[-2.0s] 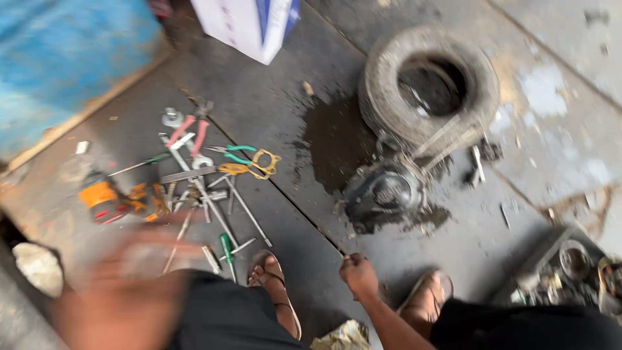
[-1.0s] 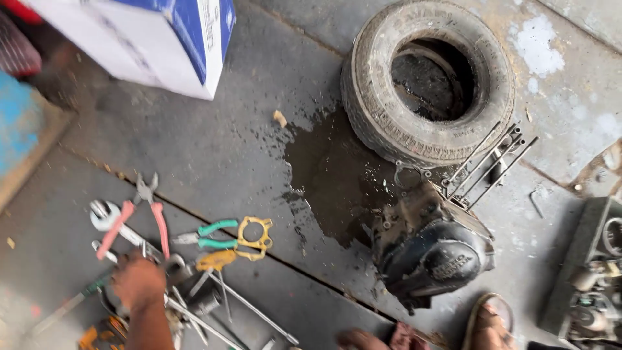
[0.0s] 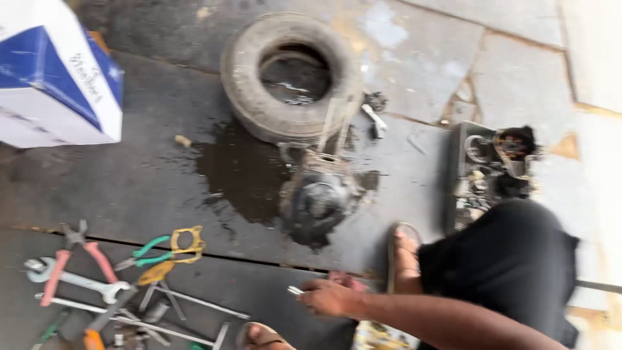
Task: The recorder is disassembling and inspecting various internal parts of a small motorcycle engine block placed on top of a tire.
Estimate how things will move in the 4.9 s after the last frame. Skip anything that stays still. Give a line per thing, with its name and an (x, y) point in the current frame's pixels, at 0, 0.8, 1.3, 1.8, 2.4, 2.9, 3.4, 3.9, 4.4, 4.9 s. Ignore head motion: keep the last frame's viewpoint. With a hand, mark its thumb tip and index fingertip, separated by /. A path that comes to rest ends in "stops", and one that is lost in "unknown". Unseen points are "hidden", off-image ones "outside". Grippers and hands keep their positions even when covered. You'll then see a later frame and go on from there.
orange cordless impact wrench: (94, 341) (384, 285) (389, 314) (351, 299) (351, 292) (353, 288) (354, 285) (352, 287) (376, 262) (381, 252)
small chrome socket: (295, 291) (388, 230) (379, 246) (357, 253) (347, 248) (352, 251) (354, 245) (355, 247) (376, 220) (376, 211)
left hand: (153, 331)/(127, 325) (397, 302)/(371, 268) (369, 321)/(381, 272) (372, 307)/(340, 279) (358, 305)/(337, 264) (355, 307)/(345, 256) (361, 304)/(349, 253) (359, 307)/(344, 259) (378, 279)/(364, 235) (373, 274)/(373, 219)
right hand: (306, 307)/(298, 301) (395, 209)/(389, 219) (378, 235)/(373, 248) (354, 250)/(350, 257) (349, 250)/(338, 256) (354, 255)/(342, 261) (354, 249)/(343, 259) (352, 251)/(344, 258) (372, 230)/(363, 229) (376, 222)/(365, 223)

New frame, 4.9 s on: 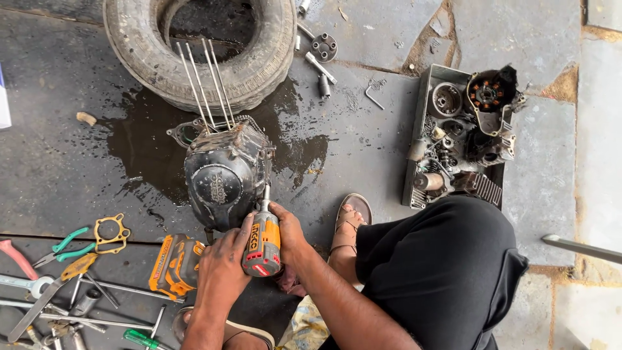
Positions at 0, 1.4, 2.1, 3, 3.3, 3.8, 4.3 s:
orange cordless impact wrench: (260, 245) (236, 218) (232, 223) (228, 170) stops
small chrome socket: (266, 193) (253, 178) (257, 175) (250, 131) (250, 130) (250, 130) hidden
left hand: (254, 267)/(249, 210) (225, 245)/(231, 180) (234, 244)/(224, 186) (231, 187)/(218, 135) (219, 185)/(223, 124) (234, 187)/(219, 135) (239, 185)/(222, 139)
right hand: (273, 203)/(260, 205) (259, 188)/(240, 192) (256, 182)/(258, 177) (263, 143)/(249, 145) (264, 149)/(251, 148) (264, 144)/(248, 140) (261, 140)/(247, 136)

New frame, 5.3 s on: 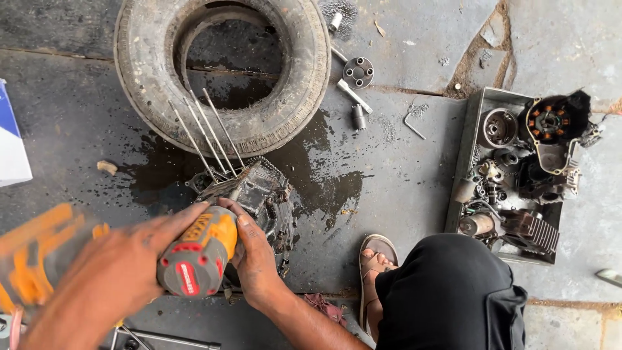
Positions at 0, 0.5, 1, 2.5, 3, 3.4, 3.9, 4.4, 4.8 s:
orange cordless impact wrench: (197, 253) (191, 252) (176, 290) outside outside outside outside outside outside
small chrome socket: hidden (237, 194) (218, 232) outside outside outside outside hidden hidden
left hand: (176, 275)/(193, 200) (204, 275)/(191, 209) (222, 279)/(189, 232) outside/(131, 324) outside outside outside (196, 307)/(182, 321) (207, 314)/(191, 319)
right hand: (245, 215)/(220, 204) (240, 218)/(216, 206) (234, 221)/(212, 211) (152, 323)/(146, 310) outside outside (186, 339)/(182, 323) outside/(190, 330) outside/(329, 333)

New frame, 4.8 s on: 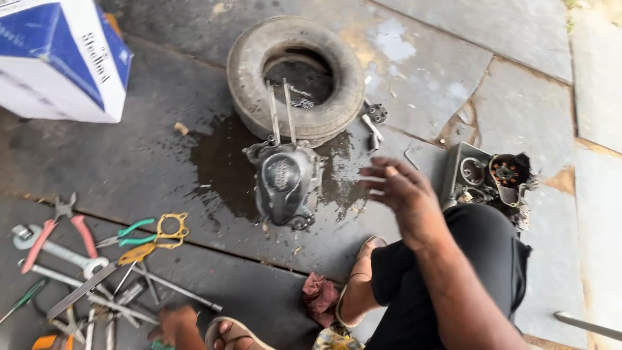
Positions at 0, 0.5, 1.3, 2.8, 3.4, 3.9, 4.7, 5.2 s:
motorcycle engine block with long studs: (287, 182) (287, 182) (287, 182) (289, 184) (295, 185) (302, 188) stops
steel T-handle socket wrench: (131, 312) (213, 286) (285, 266) (246, 241) (245, 245) (244, 242) (252, 246) (251, 250)
left hand: (185, 307)/(162, 312) (219, 262)/(221, 263) (273, 242)/(276, 264) (255, 233)/(257, 224) (255, 233)/(251, 230) (252, 229)/(248, 233) (257, 233)/(252, 234) (259, 234)/(250, 237)
right hand: (392, 168)/(374, 158) (384, 163)/(363, 161) (359, 173)/(354, 161) (298, 210)/(290, 147) (320, 185)/(319, 135) (360, 186)/(364, 132) (355, 188)/(360, 138) (354, 189)/(358, 140)

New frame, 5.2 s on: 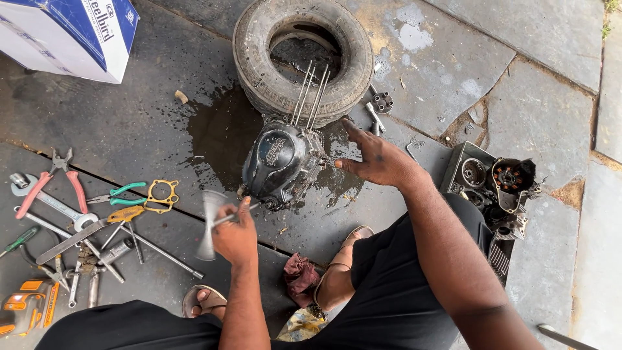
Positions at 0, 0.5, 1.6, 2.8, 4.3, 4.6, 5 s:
steel T-handle socket wrench: (229, 217) (219, 218) (219, 218) (264, 215) (250, 198) (243, 196) (255, 197)
left hand: (243, 205)/(235, 208) (238, 205)/(228, 200) (239, 206)/(229, 205) (275, 214)/(277, 205) (261, 195)/(256, 191) (252, 194)/(250, 190) (263, 191)/(255, 194)
right hand: (335, 167)/(346, 120) (334, 167)/(346, 119) (332, 169)/(343, 122) (329, 170)/(337, 124) (339, 171)/(352, 128) stops

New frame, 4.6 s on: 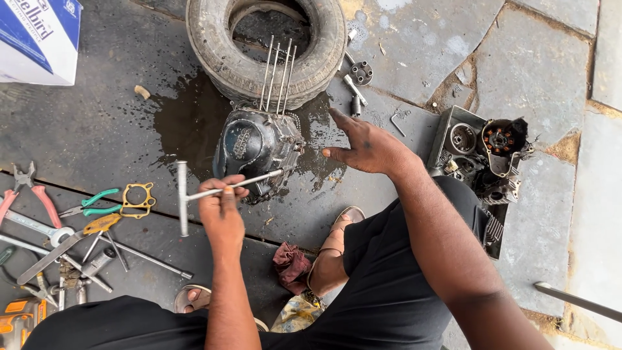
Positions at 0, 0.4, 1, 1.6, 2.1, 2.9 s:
steel T-handle socket wrench: (219, 190) (232, 189) (234, 187) (236, 188) (238, 181) (244, 189)
left hand: (229, 186)/(226, 182) (240, 182)/(231, 186) (251, 182)/(241, 169) (252, 179)/(241, 176) (253, 178)/(241, 167) (257, 182)/(252, 182)

